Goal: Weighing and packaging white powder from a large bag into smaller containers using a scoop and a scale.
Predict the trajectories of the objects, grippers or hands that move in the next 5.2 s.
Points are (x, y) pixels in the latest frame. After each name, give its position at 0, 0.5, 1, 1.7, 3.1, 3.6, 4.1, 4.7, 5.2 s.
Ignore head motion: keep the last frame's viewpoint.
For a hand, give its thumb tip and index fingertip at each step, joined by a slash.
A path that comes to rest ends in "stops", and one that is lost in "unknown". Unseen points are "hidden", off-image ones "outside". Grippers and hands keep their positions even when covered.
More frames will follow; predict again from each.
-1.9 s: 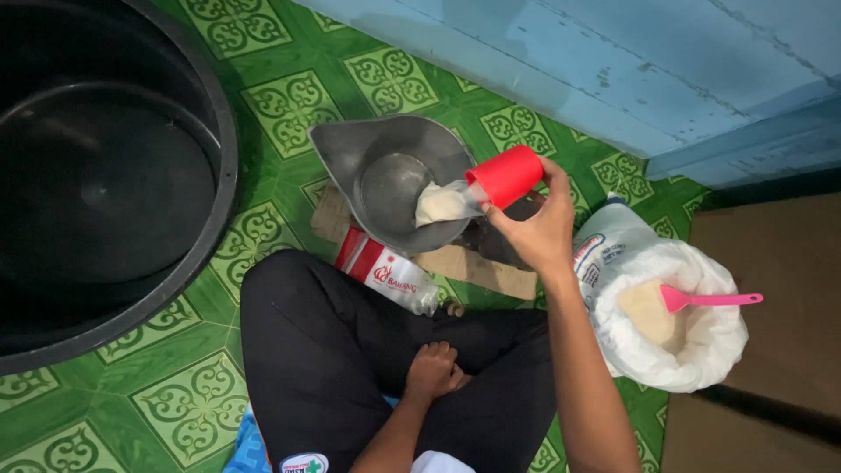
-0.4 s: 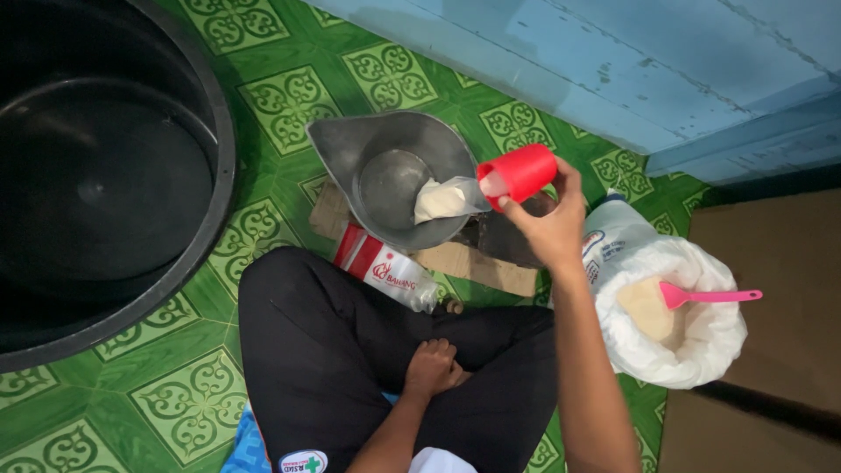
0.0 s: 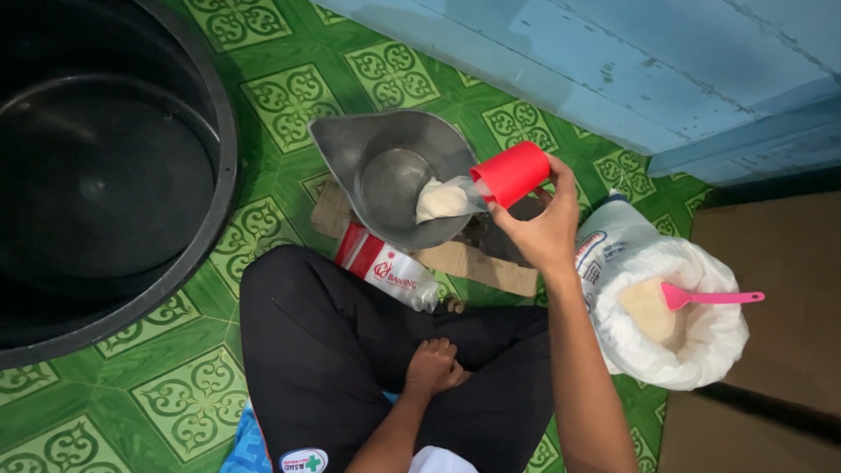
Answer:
right hand: (494, 201)/(541, 159) (491, 202)/(539, 156) (490, 202)/(539, 157) (491, 202)/(542, 156) (489, 205)/(536, 156) (490, 205)/(535, 158) (487, 203)/(534, 156) (488, 204)/(536, 157) (525, 194)/(545, 162)

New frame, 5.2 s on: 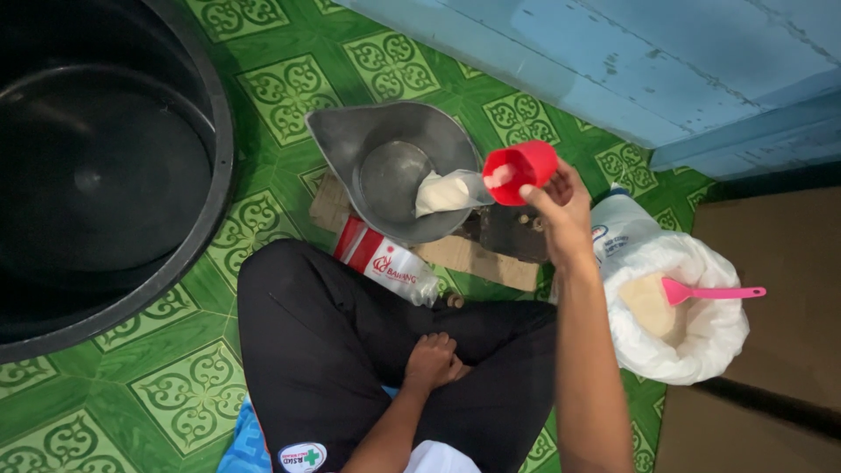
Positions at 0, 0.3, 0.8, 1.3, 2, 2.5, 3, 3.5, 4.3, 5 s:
red plastic cup: (519, 172) (525, 170) (504, 170) (506, 170) (557, 232) (665, 294) (649, 300) stops
small clear plastic bag of white powder: (447, 192) (447, 192) (447, 192) (447, 192) (447, 192) (447, 192) (447, 192) (447, 192) (462, 183) (427, 182)
left hand: (455, 358)/(450, 351) (455, 359)/(449, 351) (454, 357)/(450, 353) (454, 356)/(450, 353) (450, 356)/(443, 354) (444, 357)/(432, 354) (442, 355)/(430, 353) (462, 346)/(456, 351) (473, 190)/(453, 171) (411, 166)/(413, 156)
right hand: (527, 188)/(547, 156) (516, 193)/(557, 156) (480, 205)/(538, 149) (481, 204)/(539, 152) (582, 239)/(581, 225) (691, 304)/(686, 303) (645, 297)/(676, 307) (633, 291)/(654, 279) (488, 204)/(487, 189) (455, 171)/(452, 168)

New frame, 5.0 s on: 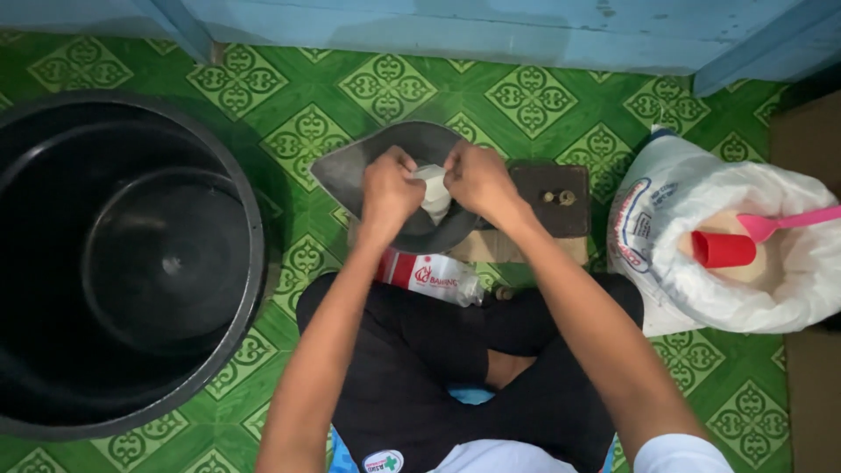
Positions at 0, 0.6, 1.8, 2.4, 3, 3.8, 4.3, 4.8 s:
red plastic cup: (723, 250) (723, 250) (723, 250) (723, 250) (723, 250) (723, 250) (709, 243) (735, 233)
small clear plastic bag of white powder: (432, 191) (438, 188) (455, 195) (459, 189) (468, 189) (450, 197) stops
left hand: (410, 182)/(409, 172) (412, 180)/(413, 168) (454, 188)/(436, 157) (464, 202)/(442, 156) (461, 191)/(435, 147) (486, 372)/(477, 384) (478, 367)/(468, 369) (483, 364)/(474, 372)
right hand: (451, 175)/(450, 172) (456, 175)/(456, 164) (465, 190)/(465, 158) (468, 175)/(459, 163) (471, 164)/(477, 156) (697, 222)/(698, 223) (707, 238)/(756, 236) (728, 224)/(784, 230)

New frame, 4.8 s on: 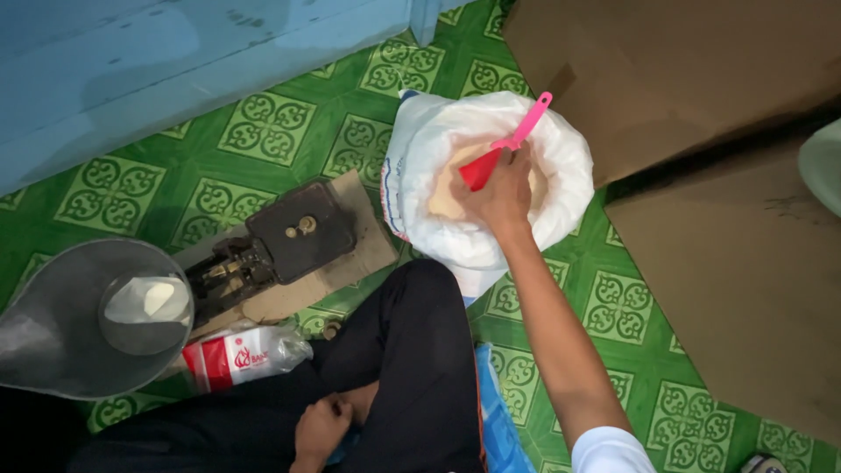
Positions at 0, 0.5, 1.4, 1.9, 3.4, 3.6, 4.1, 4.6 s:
red plastic cup: (480, 169) (466, 178) (475, 177) (355, 196) (147, 253) (143, 255) (134, 262) (137, 262)
left hand: (346, 405)/(345, 416) (344, 404)/(342, 409) (331, 418)/(333, 413) outside/(179, 449) outside/(183, 452) outside/(180, 455) outside/(171, 459) outside/(167, 461)
right hand: (452, 174)/(505, 150) (451, 191)/(467, 161) (488, 167)/(481, 159) (356, 202)/(343, 175) (128, 316)/(79, 261) (127, 317)/(73, 266) (115, 319)/(58, 280) (115, 321)/(67, 275)

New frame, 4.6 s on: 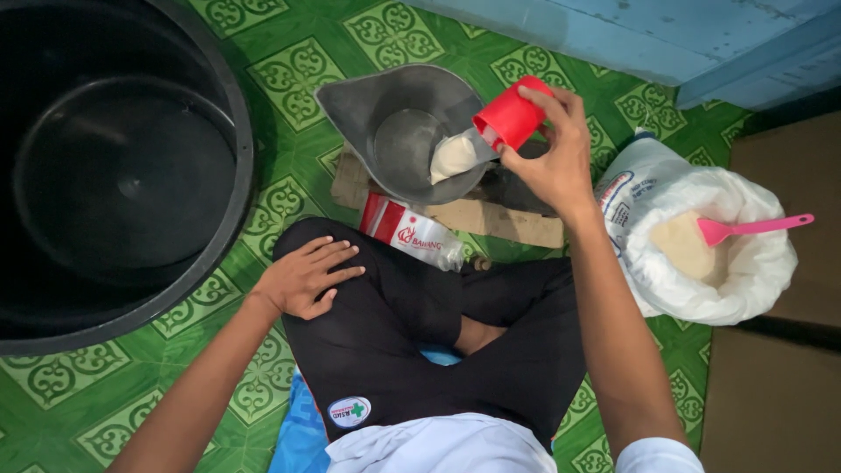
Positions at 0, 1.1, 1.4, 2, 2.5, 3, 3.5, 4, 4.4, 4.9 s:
red plastic cup: (513, 114) (507, 115) (508, 114) (507, 115) (507, 115) (513, 114) (524, 115) (506, 118) (509, 117) (546, 143)
right hand: (500, 146)/(520, 91) (494, 149)/(511, 95) (492, 149)/(511, 94) (494, 152)/(511, 96) (497, 151)/(510, 96) (501, 150)/(516, 95) (515, 143)/(544, 89) (498, 151)/(513, 103) (502, 150)/(517, 102) (561, 149)/(580, 113)

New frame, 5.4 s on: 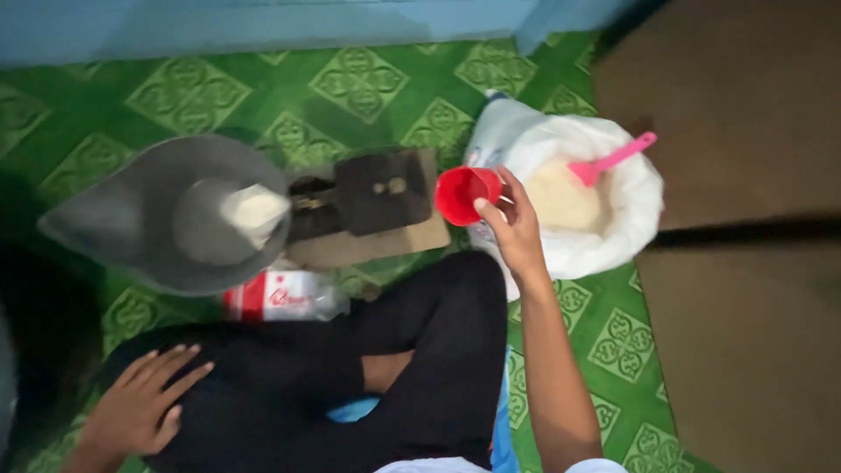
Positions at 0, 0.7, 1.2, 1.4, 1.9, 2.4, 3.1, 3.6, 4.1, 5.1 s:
red plastic cup: (468, 194) (561, 173) (574, 185) (576, 193) (578, 188) (516, 175) (308, 174) (268, 181) (259, 181) (253, 182)
right hand: (480, 202)/(498, 169) (539, 181)/(581, 166) (564, 191)/(577, 197) (581, 195)/(581, 194) (594, 189)/(582, 198) (539, 172)/(528, 166) (306, 195)/(335, 142) (256, 215)/(286, 137) (255, 223)/(276, 143) (254, 216)/(265, 145)

